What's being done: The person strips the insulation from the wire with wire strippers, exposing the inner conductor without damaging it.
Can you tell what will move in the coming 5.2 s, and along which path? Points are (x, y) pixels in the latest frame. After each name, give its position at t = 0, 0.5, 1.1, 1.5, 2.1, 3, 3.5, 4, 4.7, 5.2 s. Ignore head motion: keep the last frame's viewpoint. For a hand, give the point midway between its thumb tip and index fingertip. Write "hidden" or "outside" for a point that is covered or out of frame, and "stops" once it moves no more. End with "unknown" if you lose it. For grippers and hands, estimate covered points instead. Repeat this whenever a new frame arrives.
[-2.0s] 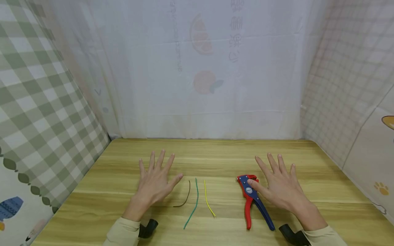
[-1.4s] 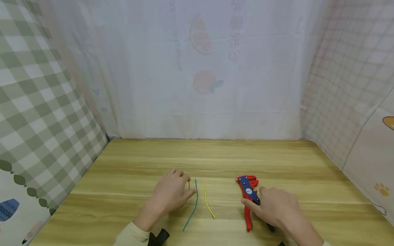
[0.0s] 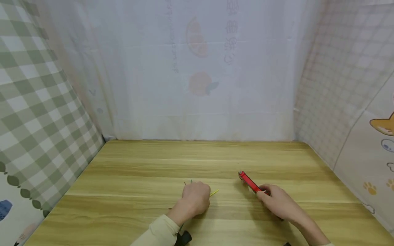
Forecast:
red and blue wire stripper: (259, 191) (253, 180) (246, 174) (248, 174) (245, 177) (245, 180) (245, 182) stops
yellow wire: (209, 196) (208, 188) (203, 176) (202, 171) (203, 165) (205, 165) (206, 168) stops
left hand: (207, 201) (209, 193) (206, 178) (206, 172) (209, 168) (209, 168) (210, 169) stops
right hand: (259, 192) (252, 186) (242, 178) (243, 177) (239, 180) (239, 181) (238, 185) (238, 188) (240, 192) (241, 192)

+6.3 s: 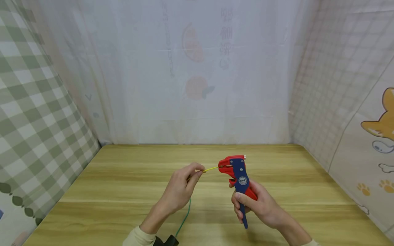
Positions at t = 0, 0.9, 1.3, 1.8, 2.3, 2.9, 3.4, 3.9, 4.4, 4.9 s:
yellow wire: (203, 172) (203, 173) (202, 173) (203, 173) (203, 173) (204, 173) (204, 172) (203, 171) (199, 169) (196, 168)
left hand: (208, 174) (208, 175) (207, 176) (207, 176) (207, 176) (208, 176) (209, 175) (208, 174) (204, 171) (200, 170)
right hand: (237, 190) (235, 192) (232, 190) (232, 193) (231, 195) (233, 197) (233, 194) (232, 195) stops

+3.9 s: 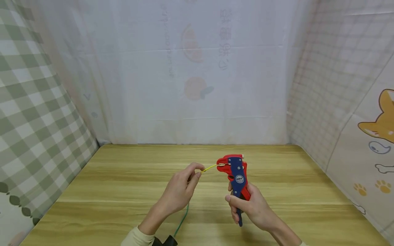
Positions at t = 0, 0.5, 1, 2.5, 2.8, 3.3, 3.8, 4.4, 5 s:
red and blue wire stripper: (239, 184) (238, 185) (238, 186) (240, 184) (241, 183) (240, 184) (240, 183) (255, 175) (269, 167)
yellow wire: (202, 171) (198, 169) (195, 168) (195, 171) (194, 176) (196, 178) (195, 178) (190, 177) (192, 184)
left hand: (207, 174) (203, 171) (199, 170) (199, 173) (199, 178) (201, 183) (203, 181) (195, 180) (198, 188)

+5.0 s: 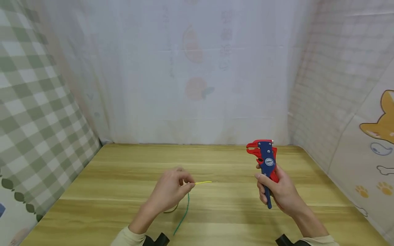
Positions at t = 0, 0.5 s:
red and blue wire stripper: (269, 167) (258, 173)
right hand: (261, 171) (252, 177)

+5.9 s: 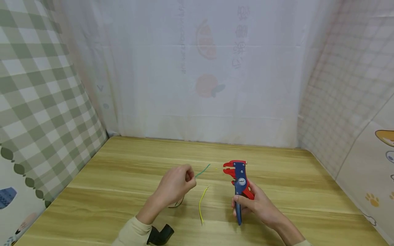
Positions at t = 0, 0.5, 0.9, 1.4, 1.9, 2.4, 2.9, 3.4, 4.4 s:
green wire: (193, 178) (198, 168) (201, 165) (203, 167) (206, 167) (208, 170) stops
left hand: (195, 182) (200, 171) (201, 168) (203, 171) (205, 171) (207, 173) (207, 174) stops
right hand: (238, 187) (238, 187) (237, 187) (235, 189) (235, 189) (236, 190) (235, 190) (232, 199) (228, 201)

